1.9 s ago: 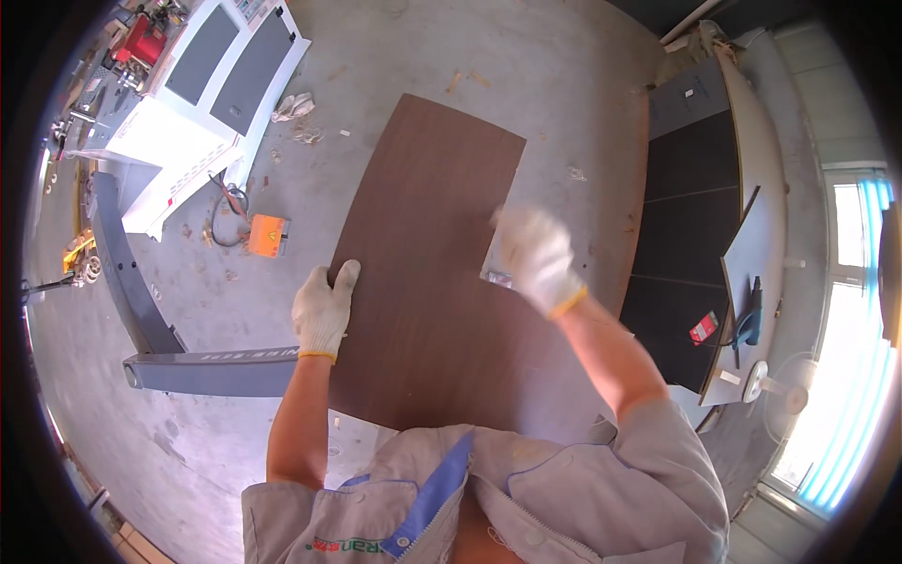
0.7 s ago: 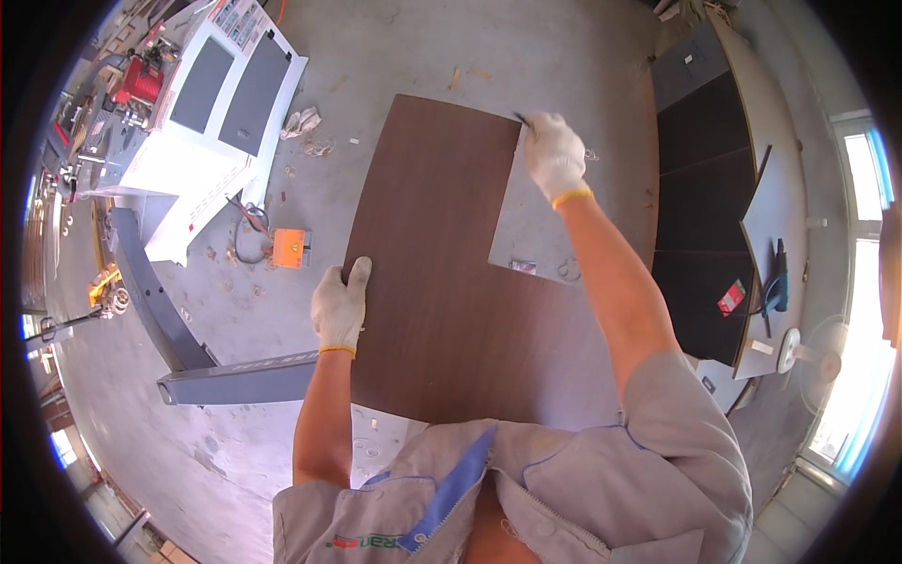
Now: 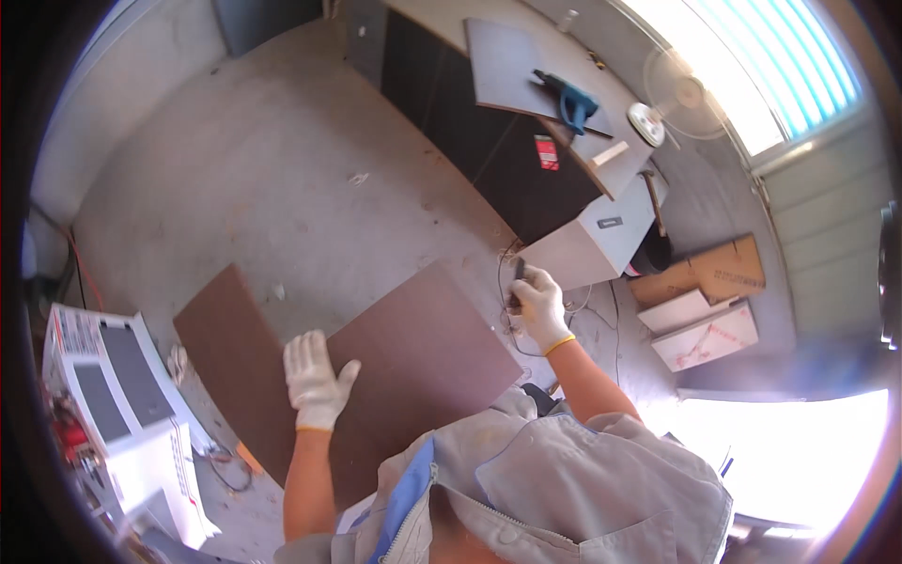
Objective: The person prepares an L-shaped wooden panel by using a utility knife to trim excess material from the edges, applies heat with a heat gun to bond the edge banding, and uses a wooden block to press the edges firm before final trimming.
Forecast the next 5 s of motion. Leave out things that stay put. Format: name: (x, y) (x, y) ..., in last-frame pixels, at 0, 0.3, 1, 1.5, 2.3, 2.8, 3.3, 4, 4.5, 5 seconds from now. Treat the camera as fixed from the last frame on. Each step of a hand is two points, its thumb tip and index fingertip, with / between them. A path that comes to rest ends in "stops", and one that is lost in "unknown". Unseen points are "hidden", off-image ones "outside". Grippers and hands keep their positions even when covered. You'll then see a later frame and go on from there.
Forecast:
brown L-shaped wooden panel: (345, 395) (362, 366) (327, 425) (330, 375) (240, 333) (203, 341) (255, 282) (470, 181) (429, 58) (418, 13)
small utility knife: (517, 279) (593, 255) (601, 221) (601, 221) (601, 221) (601, 221) (601, 221) (601, 221) hidden hidden
left hand: (350, 365)/(316, 333) (359, 344)/(324, 319) (362, 376)/(323, 369) (273, 469)/(288, 474) (191, 421)/(200, 419) (156, 404)/(174, 408) (143, 328)/(165, 314) (370, 170)/(399, 181) (396, 49)/(401, 62) (405, 23)/(410, 32)
right hand: (512, 286)/(513, 275) (586, 266)/(587, 262) (474, 304)/(469, 301) (415, 296)/(424, 259) (279, 237)/(289, 227) (246, 285)/(279, 296) (359, 286)/(385, 306) (608, 239)/(609, 262) (508, 57)/(521, 79) (490, 35)/(505, 41)

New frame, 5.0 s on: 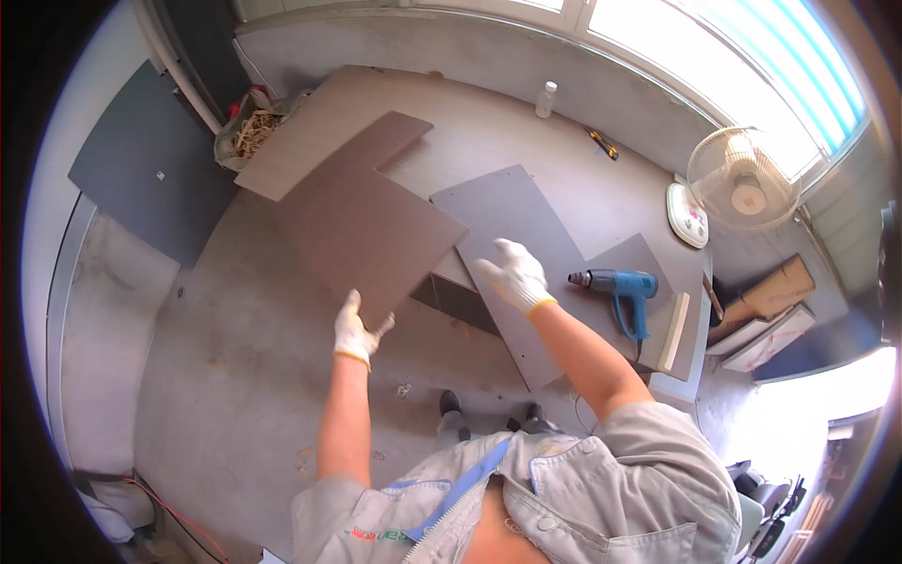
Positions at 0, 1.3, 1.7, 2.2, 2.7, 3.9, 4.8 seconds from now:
brown L-shaped wooden panel: (352, 219) (335, 187) (335, 187) (335, 187) (335, 187) (335, 187) hidden
brown L-shaped wooden panel with drilled holes: (536, 261) (572, 294) (542, 340) (511, 550) outside outside outside
blue heat gun: (624, 288) (697, 277) (691, 284) (691, 284) hidden hidden hidden
left hand: (355, 288)/(369, 288) (502, 324)/(485, 339) (498, 361)/(488, 382) outside outside outside outside
right hand: (490, 264)/(510, 245) (683, 299)/(694, 306) (631, 283)/(635, 289) (570, 406)/(579, 408) outside outside outside

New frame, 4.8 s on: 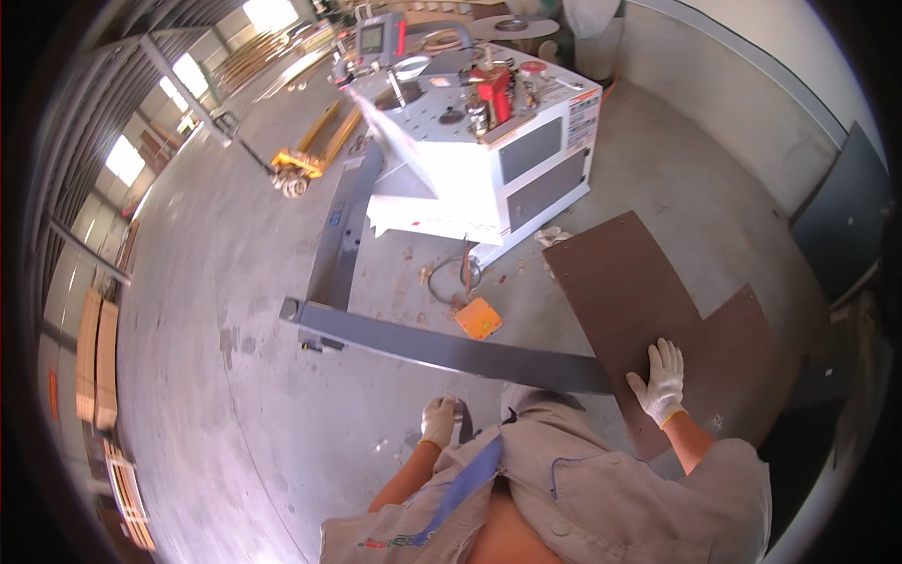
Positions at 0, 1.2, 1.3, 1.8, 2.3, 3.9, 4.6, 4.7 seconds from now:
brown L-shaped wooden panel with drilled holes: (669, 341) (618, 217) (614, 213) (587, 193) (574, 191) stops
left hand: (457, 401)/(458, 400) (515, 192)/(502, 206) (509, 190)/(499, 205) (480, 180)/(474, 197) (470, 176)/(463, 192) (500, 165)/(482, 157) (505, 157)/(487, 148) (505, 157)/(487, 149)
right hand: (633, 377)/(655, 347) (664, 258)/(695, 255) (659, 251)/(691, 246) (633, 224)/(663, 221) (620, 215)/(650, 214) (636, 199)/(661, 201) (636, 185)/(661, 193) (636, 185)/(661, 192)

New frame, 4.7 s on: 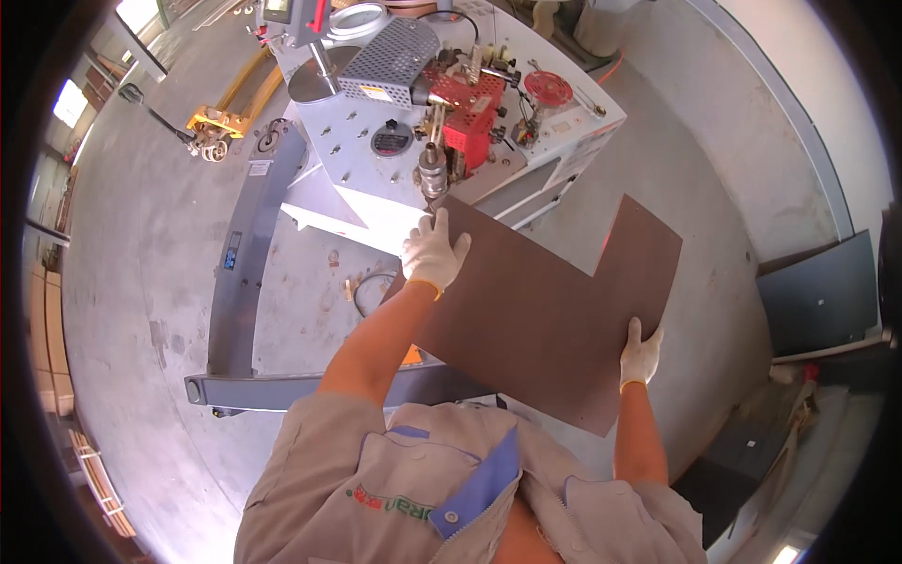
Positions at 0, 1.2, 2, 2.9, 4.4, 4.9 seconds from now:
left hand: (465, 238)/(437, 210) (464, 236)/(436, 208) (464, 237)/(436, 209) (465, 236)/(437, 208) (462, 225)/(420, 198) (454, 231)/(414, 211)
right hand: (636, 320)/(661, 326) (636, 319)/(660, 325) (636, 320)/(660, 326) (635, 320)/(660, 325) (637, 303)/(661, 307) (634, 297)/(660, 298)

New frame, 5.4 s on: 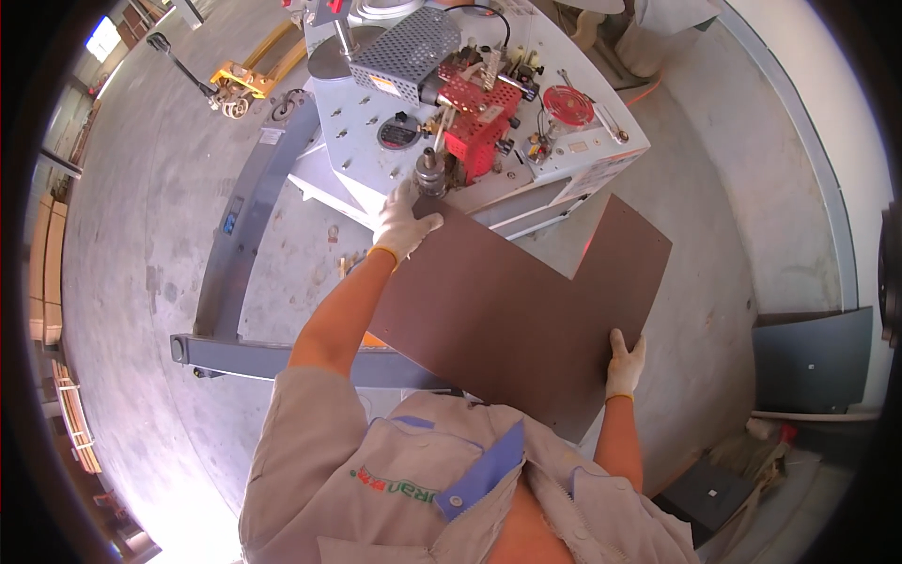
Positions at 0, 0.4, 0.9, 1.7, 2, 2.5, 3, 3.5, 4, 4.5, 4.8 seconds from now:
brown L-shaped wooden panel with drilled holes: (528, 320) (522, 318) (513, 313) (497, 309) (499, 314) (493, 307) (475, 305) (471, 304) (464, 296) (454, 293) (447, 291)
left hand: (438, 219)/(407, 184) (434, 210)/(431, 163) (424, 206)/(430, 172) (397, 335)/(347, 314) (426, 344)/(393, 344) (412, 321)/(395, 326) (390, 313)/(374, 314) (378, 305)/(365, 305) (368, 296)/(356, 295) (360, 287)/(348, 287) (360, 289)/(340, 293)
right hand: (617, 332)/(639, 333) (614, 331)/(633, 337) (609, 330)/(622, 332) (597, 321)/(614, 329) (599, 302)/(634, 293) (597, 252)/(625, 229) (576, 271)/(595, 235) (593, 230)/(616, 221) (586, 222)/(610, 222) (510, 373)/(485, 318) (497, 366)/(476, 310)

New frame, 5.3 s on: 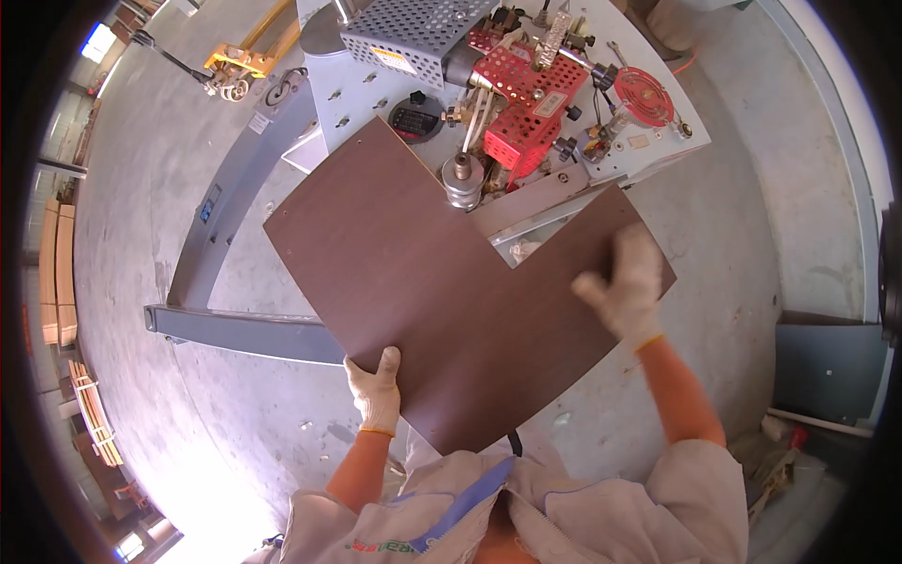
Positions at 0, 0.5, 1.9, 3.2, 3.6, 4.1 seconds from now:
brown L-shaped wooden panel with drilled holes: (465, 316) (454, 310) (433, 291) (446, 276) (437, 283) (434, 275)
left hand: (396, 346)/(357, 348) (380, 332)/(346, 329) (352, 305)/(327, 303) (459, 229)/(463, 169) (440, 251)/(449, 205) (433, 246)/(445, 212)
right hand: (576, 292)/(609, 248) (628, 239)/(640, 263) (485, 358)/(499, 342) (484, 329)/(486, 325) (470, 343)/(474, 336) (461, 339)/(470, 332)

